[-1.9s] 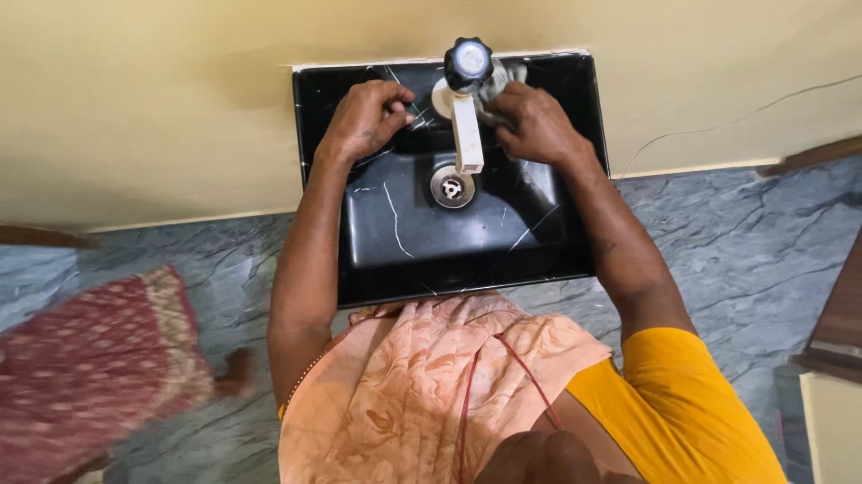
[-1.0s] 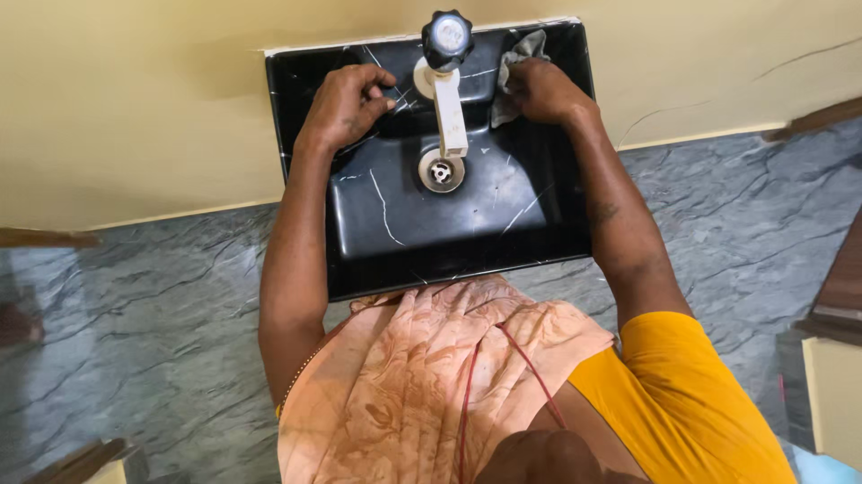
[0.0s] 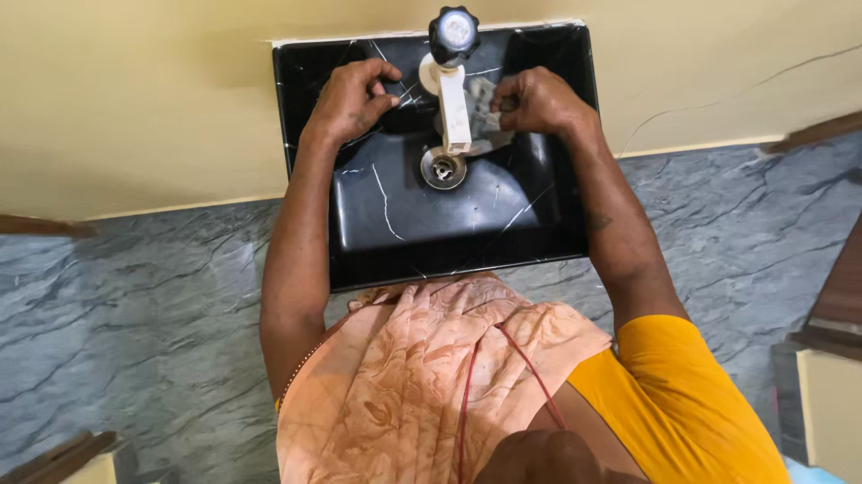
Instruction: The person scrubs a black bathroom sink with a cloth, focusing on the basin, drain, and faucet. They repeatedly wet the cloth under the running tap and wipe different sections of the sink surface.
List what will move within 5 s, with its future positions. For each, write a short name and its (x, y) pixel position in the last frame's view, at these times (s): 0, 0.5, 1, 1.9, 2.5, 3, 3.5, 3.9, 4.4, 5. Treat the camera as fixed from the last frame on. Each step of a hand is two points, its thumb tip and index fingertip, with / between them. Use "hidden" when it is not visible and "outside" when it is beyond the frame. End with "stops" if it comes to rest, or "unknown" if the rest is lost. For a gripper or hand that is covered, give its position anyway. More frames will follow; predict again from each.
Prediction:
grey cleaning cloth: (485, 114) (437, 142) (392, 145) (387, 143) (412, 190) (414, 189) (493, 224) (376, 138) (464, 171) (507, 130)
left hand: (394, 106)/(395, 78) (419, 171)/(420, 137) (365, 128)/(361, 128) (370, 131)/(368, 112) (405, 150)/(400, 146) (408, 179)/(399, 162) (466, 219)/(478, 216) (357, 125)/(356, 119) (445, 173)/(446, 156) (433, 165)/(435, 139)
right hand: (509, 123)/(502, 107) (481, 176)/(448, 148) (489, 165)/(465, 140) (485, 148)/(471, 127) (486, 149)/(469, 129) (487, 147)/(476, 127) (491, 146)/(476, 127) (492, 145)/(476, 127) (491, 153)/(468, 132) (505, 135)/(483, 113)

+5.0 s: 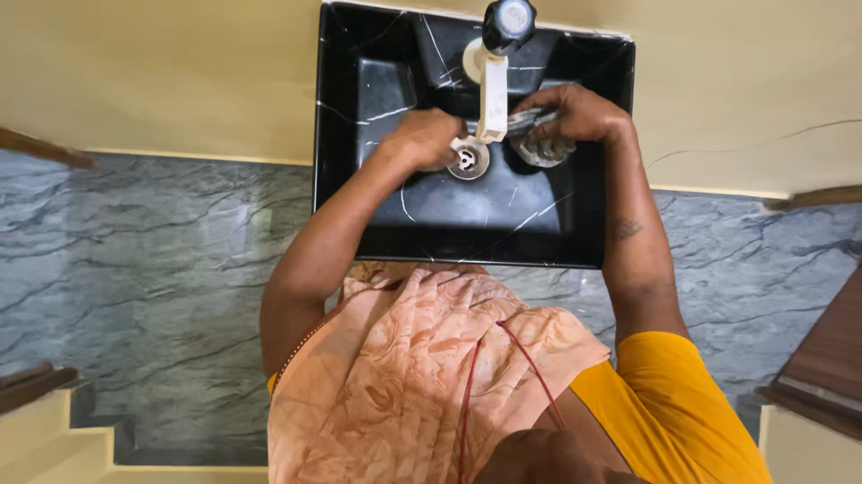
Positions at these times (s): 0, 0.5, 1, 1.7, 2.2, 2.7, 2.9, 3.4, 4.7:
grey cleaning cloth: (536, 137) (545, 135) (435, 153) (488, 204) (374, 178) (385, 218) (397, 205) (553, 109) (519, 78)
left hand: (456, 158)/(463, 133) (433, 91)/(434, 51) stops
right hand: (533, 141)/(516, 115) (543, 134)/(535, 120) (450, 157)/(428, 141) (511, 225)/(494, 205) (365, 186)/(348, 163) (414, 224)/(397, 221) (421, 216)/(410, 208) (554, 114)/(560, 111) (528, 99)/(507, 82)

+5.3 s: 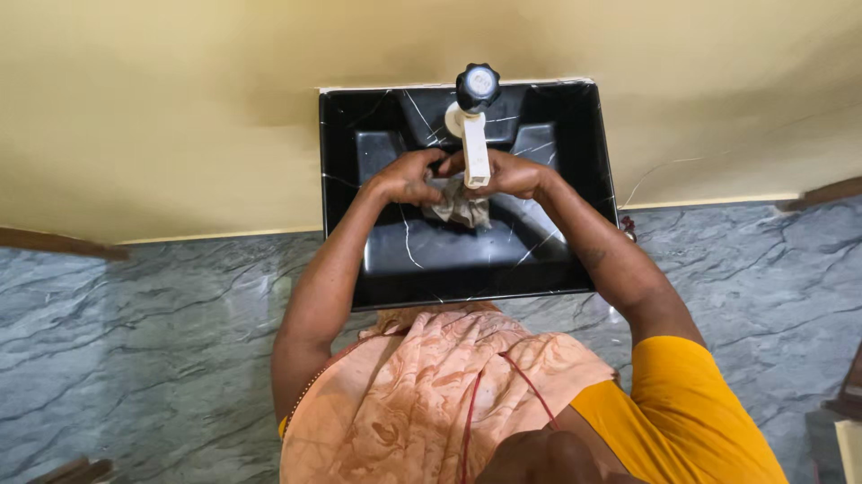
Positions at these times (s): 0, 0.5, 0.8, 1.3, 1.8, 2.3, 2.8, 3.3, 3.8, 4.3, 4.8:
grey cleaning cloth: (458, 204) (428, 134) (423, 102) (436, 95) (441, 113) (441, 83) (434, 90) (431, 98) (425, 98) (400, 104) (400, 110)
left hand: (443, 200)/(444, 157) (414, 134)/(417, 111) (416, 127)/(407, 96) (432, 123)/(430, 100) (438, 155)/(438, 135) (429, 105)/(422, 70) (428, 115)/(436, 89) (434, 126)/(421, 103) (431, 126)/(419, 103) (404, 125)/(390, 106) (395, 125)/(389, 106)
right hand: (468, 196)/(445, 166) (518, 144)/(514, 130) (519, 139)/(517, 101) (511, 134)/(511, 103) (508, 136)/(508, 107) (507, 134)/(507, 104) (507, 133)/(506, 103) (505, 132)/(505, 101) (504, 132)/(504, 102) (476, 127)/(475, 107) (474, 131)/(470, 109)

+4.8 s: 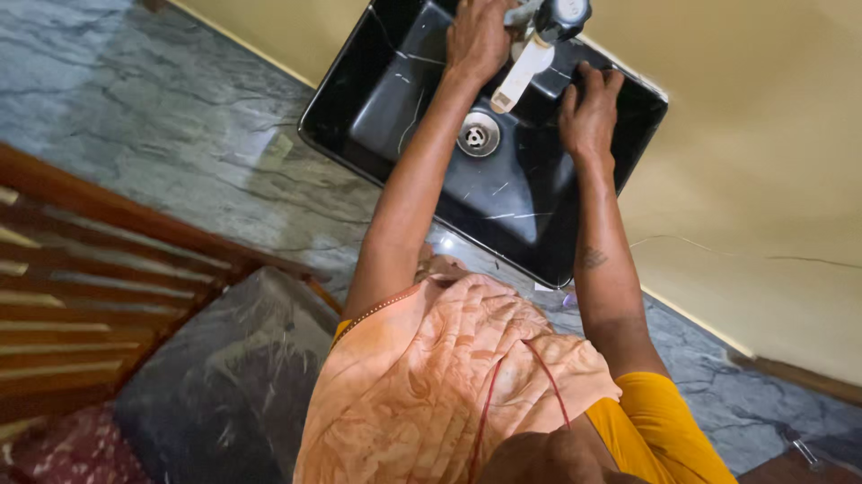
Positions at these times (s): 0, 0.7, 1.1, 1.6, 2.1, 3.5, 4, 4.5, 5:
grey cleaning cloth: (520, 16) (523, 21) (522, 25) (501, 36) (530, 25) (615, 81) (616, 102) (623, 100) (563, 167)
left hand: (505, 28)/(512, 4) (508, 27)/(504, 13) (507, 30)/(515, 8) (495, 61)/(497, 28) (523, 47)/(528, 10) (569, 66)/(579, 52) (564, 74)/(580, 32) (561, 116)/(590, 48) (553, 136)/(561, 110)
right hand: (572, 87)/(584, 63) (576, 92)/(592, 64) (569, 95)/(589, 65) (565, 90)/(588, 61) (592, 91)/(610, 65) (611, 111)/(632, 96) (615, 131)/(627, 113) (623, 129)/(625, 109) (596, 157)/(581, 144)

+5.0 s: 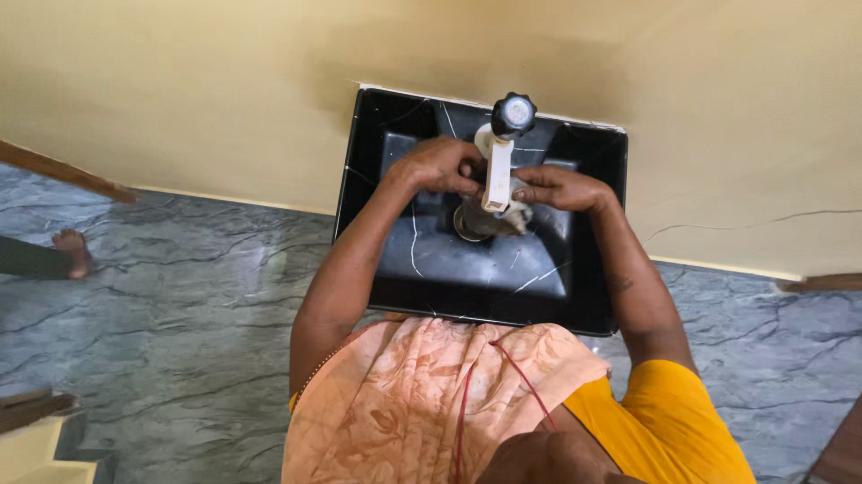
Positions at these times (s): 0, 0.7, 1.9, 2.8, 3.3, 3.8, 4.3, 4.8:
grey cleaning cloth: (496, 215) (459, 225) (502, 253) (509, 225) (509, 183) (483, 225) (512, 243) (603, 189)
left hand: (474, 195)/(473, 173) (459, 225)/(462, 213) (442, 236)/(448, 220) (471, 188)/(456, 182) (502, 213)/(504, 183) (468, 199)/(478, 181) (493, 245)/(495, 224) (467, 164)/(467, 151)
right hand: (516, 197)/(502, 191) (521, 204)/(507, 184) (539, 240)/(535, 231) (573, 215)/(575, 199) (536, 236)/(523, 194) (523, 230)/(513, 223) (522, 245)/(518, 224) (636, 206)/(637, 182)

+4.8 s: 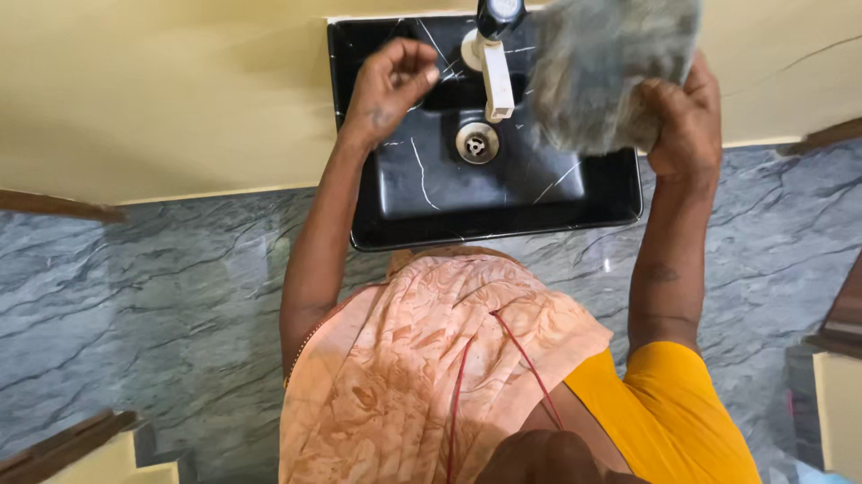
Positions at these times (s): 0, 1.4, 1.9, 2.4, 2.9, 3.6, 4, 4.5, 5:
grey cleaning cloth: (609, 74) outside outside outside outside (436, 12) (432, 53) (440, 46) (504, 33)
left hand: (436, 76)/(433, 59) (441, 37)/(443, 10) (444, 24)/outside (438, 27)/(439, 9) (440, 33)/outside (439, 54)/outside (440, 91)/(433, 61) (434, 80)/(452, 68) (421, 36)/(424, 21)
right hand: (652, 89)/(651, 55) (512, 89)/(510, 28) (517, 26)/outside outside (516, 35)/outside (543, 16)/outside (497, 65)/(491, 40) (476, 75)/(496, 32) (521, 36)/(515, 7)

